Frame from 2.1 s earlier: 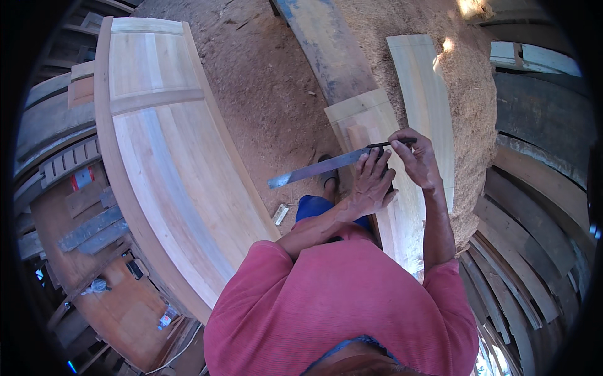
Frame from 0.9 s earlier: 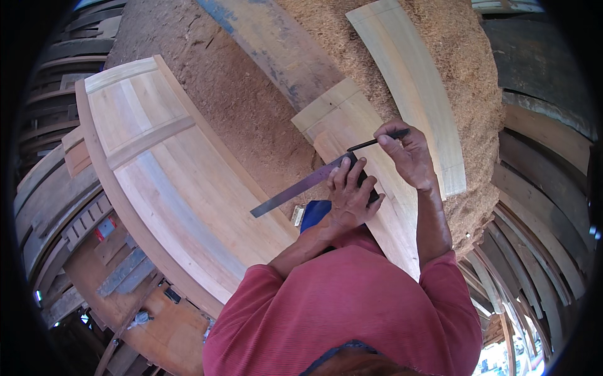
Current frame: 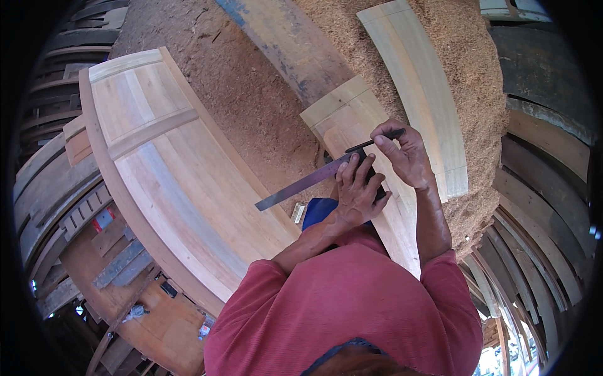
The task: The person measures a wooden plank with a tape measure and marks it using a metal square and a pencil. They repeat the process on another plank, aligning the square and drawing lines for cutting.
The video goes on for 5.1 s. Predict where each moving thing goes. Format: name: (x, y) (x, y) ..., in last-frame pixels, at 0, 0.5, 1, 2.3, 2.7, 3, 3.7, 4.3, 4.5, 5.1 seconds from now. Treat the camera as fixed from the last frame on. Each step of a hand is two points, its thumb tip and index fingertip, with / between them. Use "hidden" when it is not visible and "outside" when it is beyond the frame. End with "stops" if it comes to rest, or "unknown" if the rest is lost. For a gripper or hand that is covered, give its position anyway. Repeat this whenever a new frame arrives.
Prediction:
metal try square with dark handle: (320, 174) (319, 174) (320, 174) (485, 240) (471, 286) (442, 293) (429, 286) stops
black pencil: (374, 141) (362, 145) (368, 135) (463, 238) hidden hidden hidden hidden hidden hidden
pinkish plank with dark knots: (385, 209) (385, 209) (385, 209) (397, 207) (393, 197) (395, 205) (395, 190) stops
left hand: (388, 193)/(381, 178) (387, 192)/(381, 176) (387, 191)/(380, 176) (400, 216)/(405, 198) (401, 187)/(401, 170) (386, 203)/(414, 179) (370, 206)/(410, 184) (372, 205)/(415, 189) (371, 204)/(414, 188) (369, 214)/(397, 195)
right hand: (375, 139)/(374, 137) (362, 144)/(362, 143) (365, 137)/(364, 135) (477, 229)/(473, 221) (468, 273)/(462, 270) (441, 279)/(436, 278) (426, 271)/(421, 271) (416, 270)/(418, 274) (411, 269)/(421, 276) (419, 268)/(425, 269)

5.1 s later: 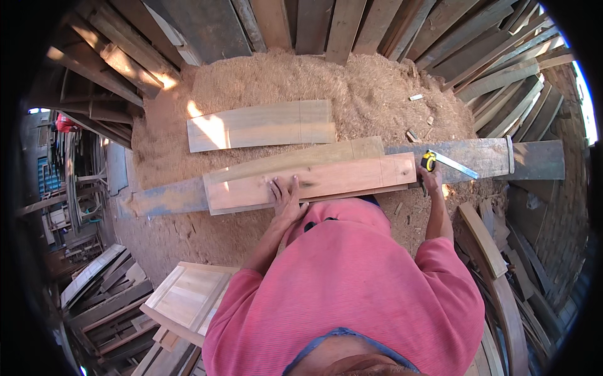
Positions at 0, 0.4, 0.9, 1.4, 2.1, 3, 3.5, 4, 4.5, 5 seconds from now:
yellow and black tape measure: (429, 162) (415, 156) (308, 194) (308, 182) (361, 170) (361, 164) (359, 164) (361, 163) (407, 167) (418, 169)
left hand: (307, 205)/(294, 176) (307, 198)/(298, 172) (300, 187)/(308, 181) (304, 187)/(301, 185) (236, 197)/(237, 200) (247, 185)/(252, 195) (246, 185)/(251, 194) (247, 185)/(251, 192) (237, 191)/(242, 201) (230, 193)/(235, 206)
right hand: (420, 168)/(428, 160) (408, 169)/(408, 161) (302, 212)/(309, 188) (301, 194)/(306, 181) (364, 171)/(373, 161) (364, 164)/(372, 158) (363, 164)/(371, 157) (361, 165)/(370, 157) (400, 170)/(408, 162) (413, 172)/(420, 163)

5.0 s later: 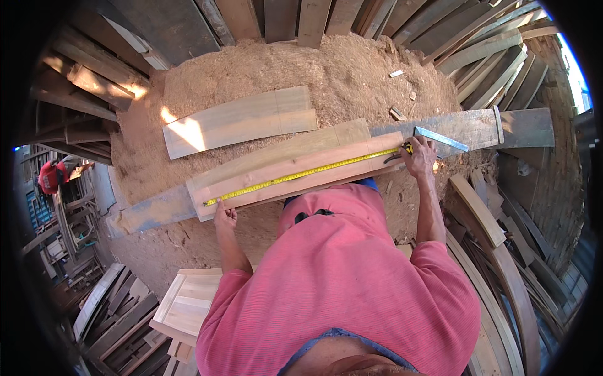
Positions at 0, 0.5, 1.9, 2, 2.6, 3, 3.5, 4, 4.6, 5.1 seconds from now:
yellow and black tape measure: (407, 148) (409, 152) (328, 174) (328, 174) (323, 173) (322, 172) (323, 171) (362, 165) (402, 154) (400, 157)
left hand: (216, 196)/(223, 208) (216, 196)/(223, 207) (213, 202)/(203, 195) (214, 202)/(205, 194) (213, 200)/(208, 197) (213, 199)/(209, 198) (214, 200)/(209, 198) (206, 205)/(201, 202) (196, 209)/(192, 207) (197, 208)/(193, 207)
right hand: (401, 151)/(408, 141) (403, 154)/(409, 145) (345, 163)/(353, 152) (345, 164)/(354, 153) (342, 162)/(350, 151) (342, 162)/(351, 151) (343, 162)/(351, 152) (363, 166)/(370, 156) (396, 158)/(403, 149) (395, 161)/(401, 152)

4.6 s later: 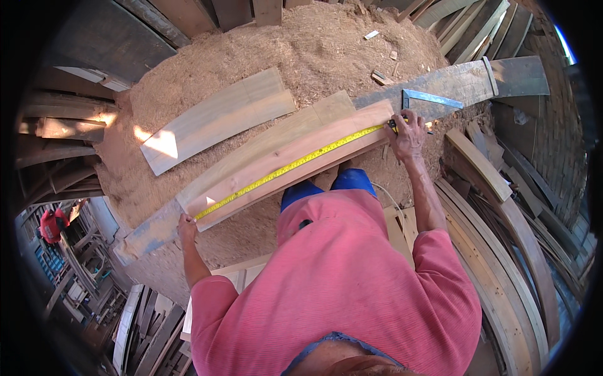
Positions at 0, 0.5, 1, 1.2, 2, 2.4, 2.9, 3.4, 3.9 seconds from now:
yellow and black tape measure: (393, 123) (391, 126) (386, 123) (414, 108) stops
pinkish plank with dark knots: (292, 162) (292, 162) (292, 162) (291, 157) (283, 150) (227, 112) (220, 109) stops
plain pale narrow plank: hidden hidden hidden hidden (286, 176) (286, 176) (275, 176) (281, 182) (267, 181)
left hand: (194, 219)/(189, 218) (194, 218)/(190, 218) (261, 155)/(247, 143) (299, 169)/(275, 133) (281, 176)/(276, 129) (222, 142)/(209, 100) (268, 199)/(262, 164) (271, 200)/(267, 172) (257, 203)/(264, 175)
right hand: (387, 127)/(393, 117) (386, 131)/(392, 120) (379, 123)/(388, 115) (403, 106)/(413, 104) (419, 100)/(428, 102) (402, 122)/(407, 126) (386, 128)/(394, 129) (386, 130)/(391, 130) (385, 114)/(396, 125)

